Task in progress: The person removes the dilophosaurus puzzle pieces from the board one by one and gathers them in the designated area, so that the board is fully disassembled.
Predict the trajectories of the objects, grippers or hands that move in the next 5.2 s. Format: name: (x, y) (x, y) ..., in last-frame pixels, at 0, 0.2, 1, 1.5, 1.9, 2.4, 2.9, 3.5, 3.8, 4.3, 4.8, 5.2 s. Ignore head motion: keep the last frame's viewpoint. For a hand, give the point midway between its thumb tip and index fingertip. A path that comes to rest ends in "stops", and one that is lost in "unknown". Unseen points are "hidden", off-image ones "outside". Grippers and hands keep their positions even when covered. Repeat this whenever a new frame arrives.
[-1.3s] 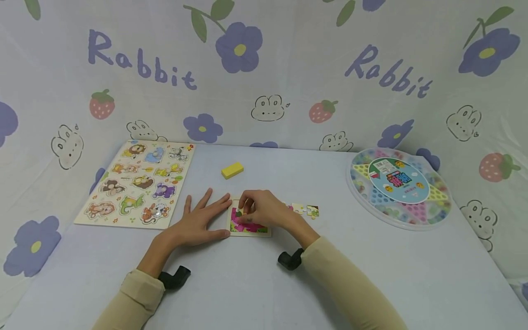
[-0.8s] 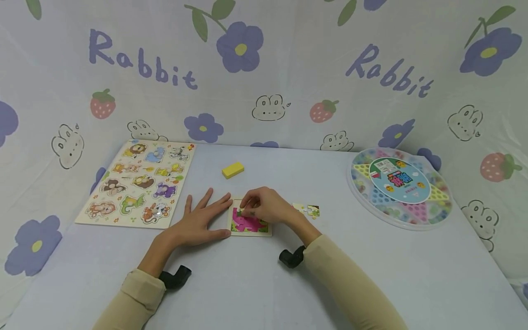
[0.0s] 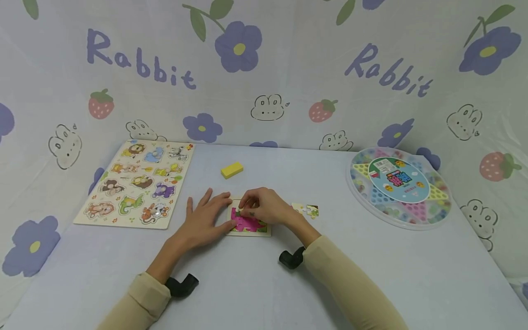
pink and green jigsaw edge piece: (237, 214) (237, 214) (237, 213) (236, 214) (237, 215) (238, 210) (252, 208) (279, 214) (281, 220) stops
right hand: (248, 207) (248, 207) (247, 207) (247, 209) (247, 210) (249, 203) (261, 201) (286, 208) (288, 212) (287, 214) (287, 214) (279, 210)

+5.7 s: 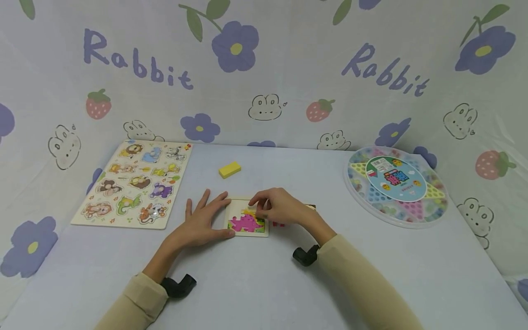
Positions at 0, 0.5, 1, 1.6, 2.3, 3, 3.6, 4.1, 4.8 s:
pink and yellow jigsaw piece: (248, 216) (248, 216) (248, 216) (248, 215) (248, 214) (255, 211) (289, 219) (294, 222) (294, 222)
right hand: (259, 207) (256, 208) (256, 208) (256, 208) (255, 204) (264, 201) (294, 208) (298, 211) (298, 211)

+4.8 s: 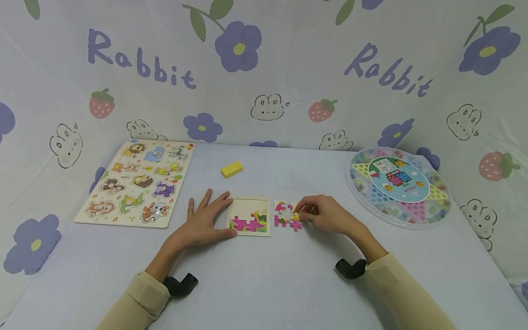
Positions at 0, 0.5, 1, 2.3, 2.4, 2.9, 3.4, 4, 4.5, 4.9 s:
yellow and green jigsaw piece: (261, 216) (261, 216) (261, 216) (260, 215) (260, 215) (259, 214) (272, 213) (309, 220) stops
right hand: (300, 211) (298, 210) (276, 211) (269, 208) (268, 208) (268, 207) (281, 206) (312, 213) (317, 215) (316, 215)

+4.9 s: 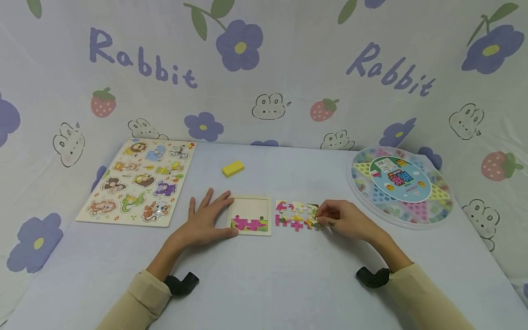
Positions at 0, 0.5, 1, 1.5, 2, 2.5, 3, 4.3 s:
right hand: (318, 215) (318, 215) (310, 211) (278, 211) (252, 214) (248, 216) (248, 215) (248, 211)

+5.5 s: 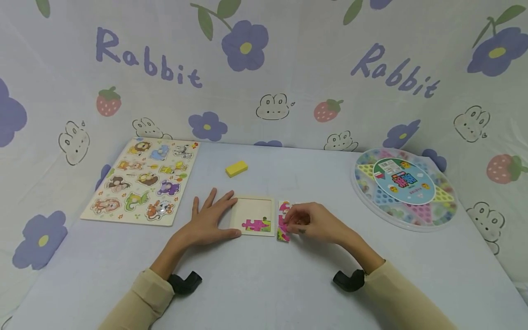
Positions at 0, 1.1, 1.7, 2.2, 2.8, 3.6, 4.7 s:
mostly pink jigsaw piece: (253, 225) (253, 225) (253, 225) (253, 225) (253, 225) (253, 225) (294, 230)
right hand: (289, 222) (288, 226) (274, 219) (264, 220) (264, 220) (263, 217) (298, 223)

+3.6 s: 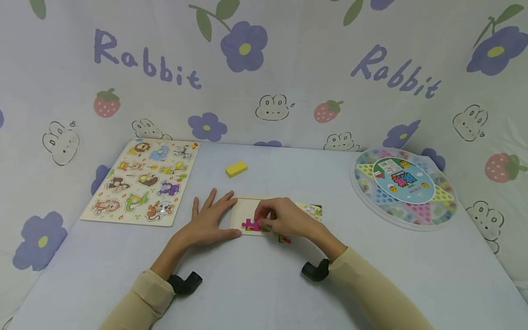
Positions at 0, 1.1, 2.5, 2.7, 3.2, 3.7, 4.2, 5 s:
mostly pink jigsaw piece: (252, 225) (294, 230) (301, 238) stops
right hand: (262, 217) (298, 223) (307, 229) (307, 229) (306, 229) (290, 222) (271, 216) (270, 214)

